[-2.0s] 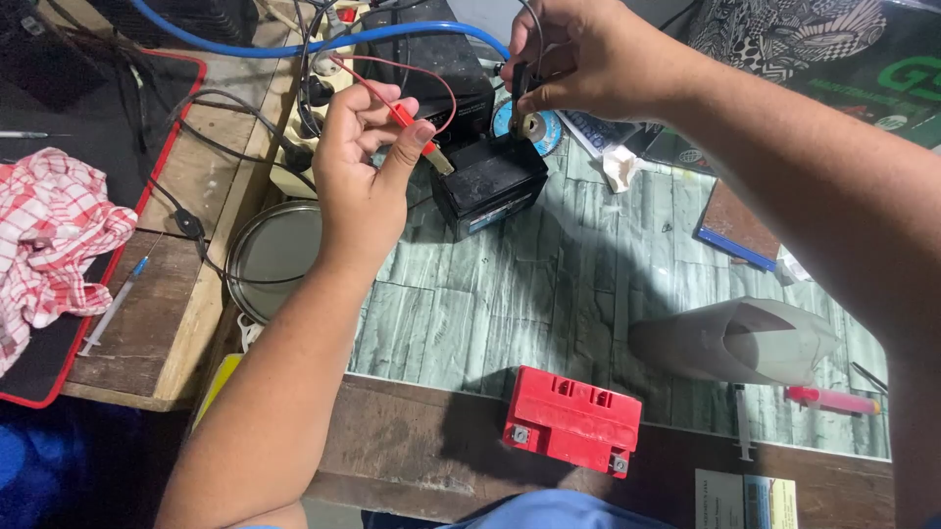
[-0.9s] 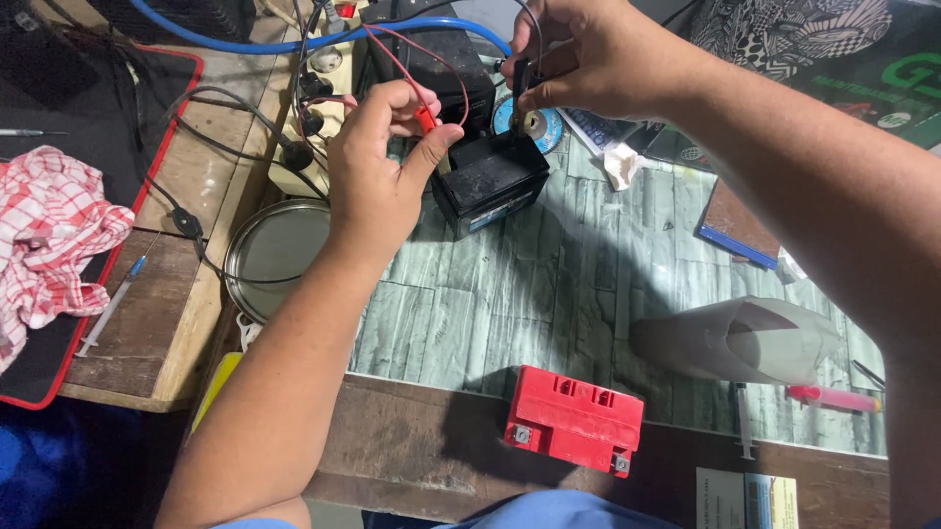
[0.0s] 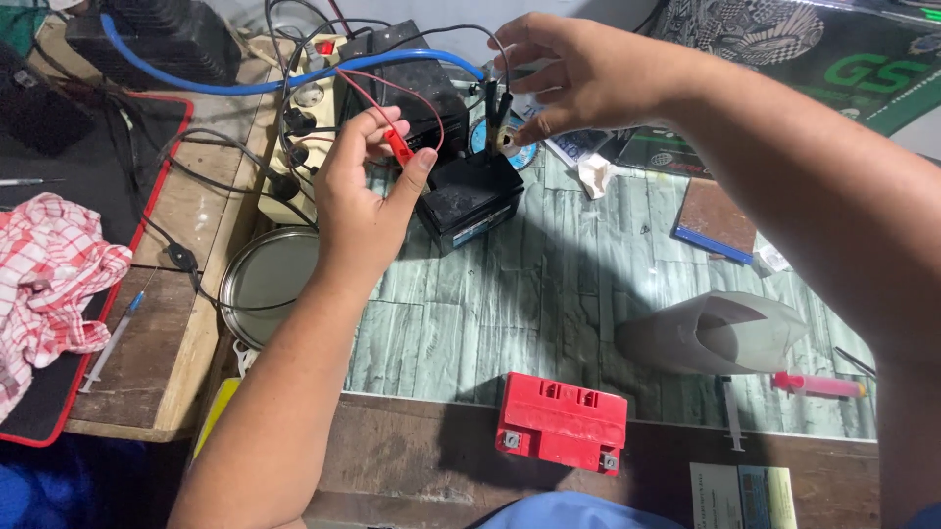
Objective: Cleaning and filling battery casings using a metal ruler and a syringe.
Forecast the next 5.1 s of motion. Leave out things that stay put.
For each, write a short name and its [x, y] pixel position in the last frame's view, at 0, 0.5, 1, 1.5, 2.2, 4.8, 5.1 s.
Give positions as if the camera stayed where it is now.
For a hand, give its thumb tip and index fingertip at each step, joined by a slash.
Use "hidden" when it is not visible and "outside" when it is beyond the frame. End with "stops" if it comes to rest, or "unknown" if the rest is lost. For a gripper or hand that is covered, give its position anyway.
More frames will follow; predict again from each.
red battery casing: [563, 422] [563, 422] [566, 422] [609, 427] [623, 429] [605, 422] [604, 424]
left hand: [426, 152]/[396, 117] [412, 198]/[356, 163] [534, 463]/[557, 383] [589, 480]/[598, 386] [601, 474]/[652, 428] [606, 423]/[611, 387] [605, 427]/[608, 385]
right hand: [527, 138]/[498, 48] [929, 210]/outside [791, 429]/[774, 378] [730, 413]/[744, 405] [672, 479]/[685, 431] unknown

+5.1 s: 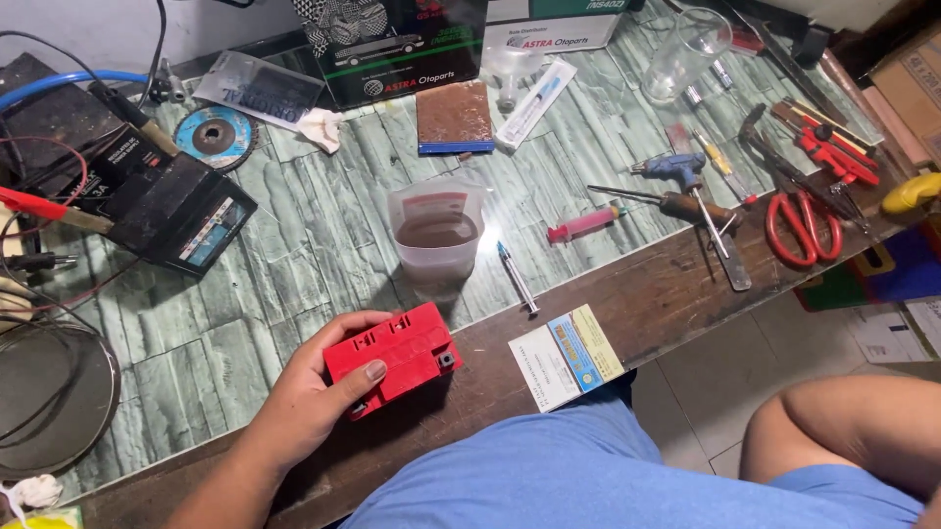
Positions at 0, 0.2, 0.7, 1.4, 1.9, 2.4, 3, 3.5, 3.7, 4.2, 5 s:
red battery casing: [394, 359] [394, 359] [396, 355] [395, 358] [396, 357] [395, 357] [390, 352] [388, 360] [390, 357] [391, 388] [416, 393]
metal ruler: [712, 215] [712, 215] [712, 182] [716, 199] [720, 202] [724, 202] [786, 148] [693, 232] [618, 287] [575, 323] [581, 345]
left hand: [383, 363]/[391, 322] [382, 363]/[391, 322] [384, 363]/[391, 320] [380, 359]/[391, 321] [379, 358]/[394, 321] [378, 358]/[392, 321] [374, 355]/[389, 312] [354, 365]/[387, 319] [352, 373]/[382, 310] [351, 459]/[380, 316] [425, 458]/[403, 316]
right hand: [932, 505]/[899, 470] [785, 330]/[778, 312] [711, 223]/[724, 187] [715, 236]/[740, 221] [722, 229]/[742, 233] [722, 231]/[757, 236] [751, 203]/[765, 193] [678, 248]/[687, 238] [613, 299]/[610, 289] [535, 351]/[537, 338] [533, 374]/[537, 356]

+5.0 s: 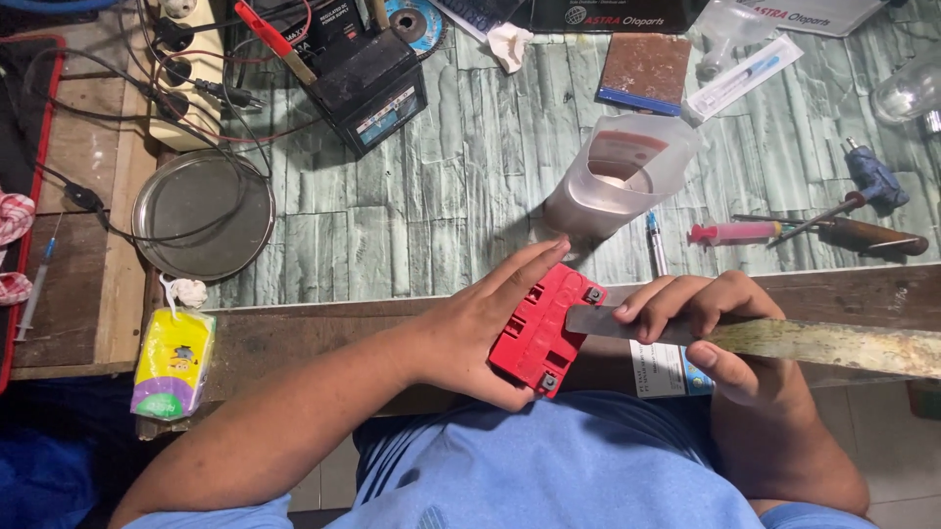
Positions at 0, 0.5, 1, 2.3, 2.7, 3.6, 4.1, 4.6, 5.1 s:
metal ruler: [779, 338] [789, 333] [785, 305] [778, 321] [788, 301] [779, 322] [753, 365] [708, 437] [767, 358]
left hand: [530, 393]/[565, 249] [562, 402]/[568, 250] [567, 402]/[565, 248] [571, 398]/[565, 247] [573, 398]/[569, 252] [528, 371]/[563, 243] [545, 408]/[567, 257] [541, 398]/[572, 263] [543, 397]/[575, 263]
right hand: [698, 351]/[702, 335] [693, 340]/[704, 331] [705, 313]/[712, 308] [677, 277]/[684, 319] [651, 259]/[653, 313] [648, 301]/[621, 299] [624, 324]/[617, 309] [616, 348]/[606, 332] [632, 313]/[618, 313]

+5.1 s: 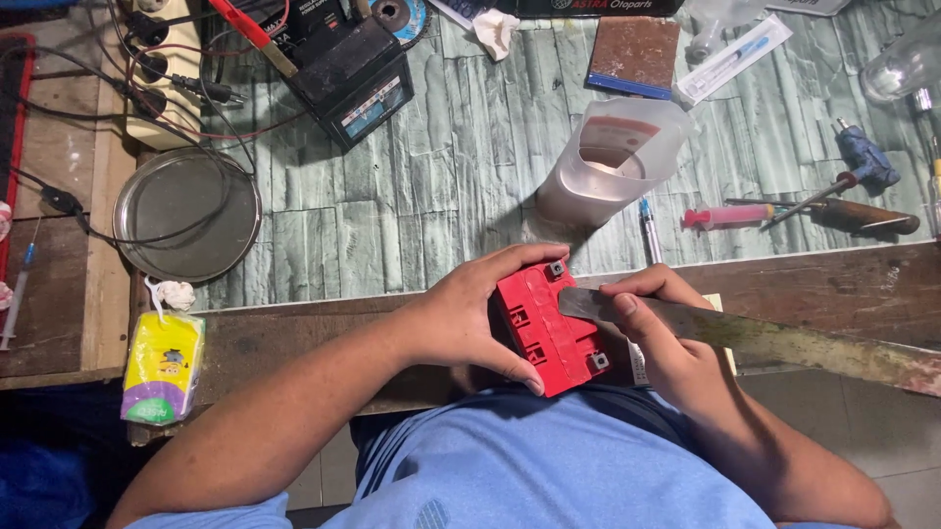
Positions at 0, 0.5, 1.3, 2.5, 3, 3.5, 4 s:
metal ruler: [757, 341] [745, 396] [714, 417] [848, 248] [716, 346] stops
left hand: [535, 389]/[563, 252] [539, 390]/[561, 253] [546, 392]/[562, 256] [544, 370]/[506, 276] [522, 310]/[551, 269] stops
right hand: [623, 300]/[609, 301] [621, 341]/[605, 325] [618, 344]/[599, 333] [746, 313]/[748, 225] [719, 364]/[657, 329] stops

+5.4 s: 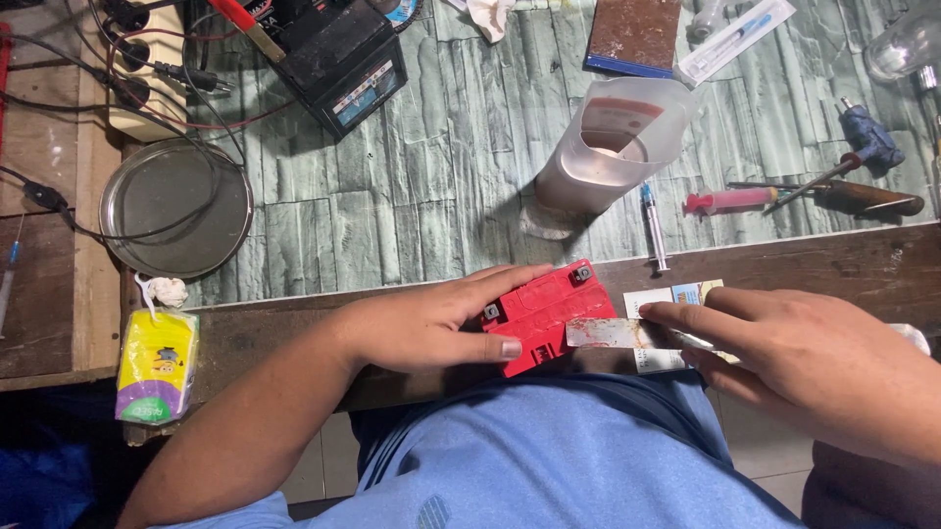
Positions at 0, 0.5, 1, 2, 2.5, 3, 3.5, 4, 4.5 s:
metal ruler: [743, 338] [738, 300] [730, 284] [723, 289] [720, 315] [720, 339] [726, 322] [704, 322] [733, 300]
left hand: [515, 345]/[549, 265] [528, 290]/[573, 258] [530, 290]/[573, 257] [530, 288]/[571, 259] [530, 290]/[572, 259] [530, 289]/[571, 258] [530, 289]/[571, 259] [530, 287]/[570, 258] [500, 396]/[555, 246]
right hand: [693, 365]/[647, 311] [644, 337]/[634, 310] [642, 331]/[629, 300] [616, 334]/[647, 301] [608, 355]/[635, 310] [594, 362]/[641, 334] [597, 356]/[637, 318] [605, 386]/[633, 334] [712, 321]/[672, 264]

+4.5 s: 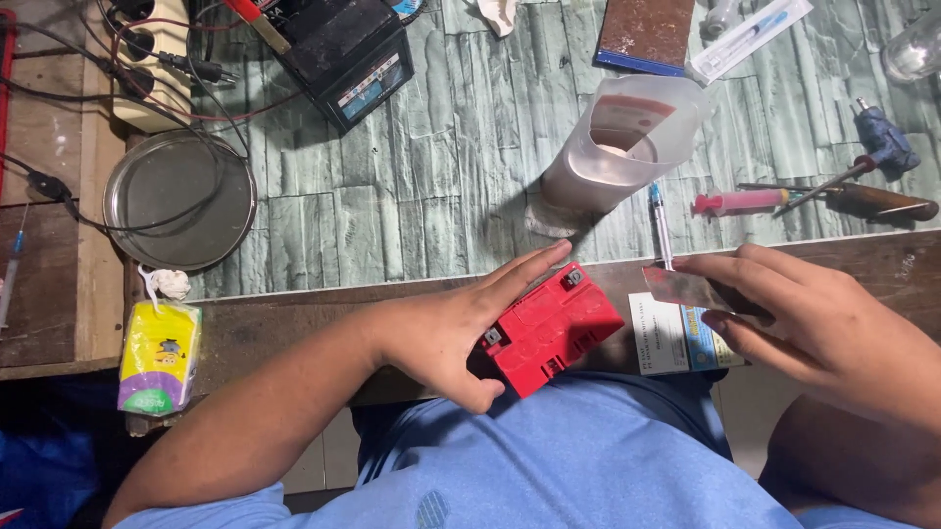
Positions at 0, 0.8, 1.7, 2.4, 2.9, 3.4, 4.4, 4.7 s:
metal ruler: [743, 303] [766, 303] [741, 258] [744, 255] [933, 250] [826, 235] [892, 210] [873, 320]
left hand: [503, 395]/[562, 244] [564, 414]/[575, 241] [552, 281]/[575, 239] [554, 282]/[581, 248] [548, 316]/[591, 273] [562, 320]/[581, 266] [569, 299]/[604, 286] [573, 298]/[605, 286]
right hand: [721, 324]/[681, 264] [678, 321]/[646, 280] [663, 310]/[624, 281] [659, 320]/[635, 269] [855, 258]/[884, 209] [746, 244]/[725, 235] [903, 274]/[884, 203] [853, 375]/[824, 319]

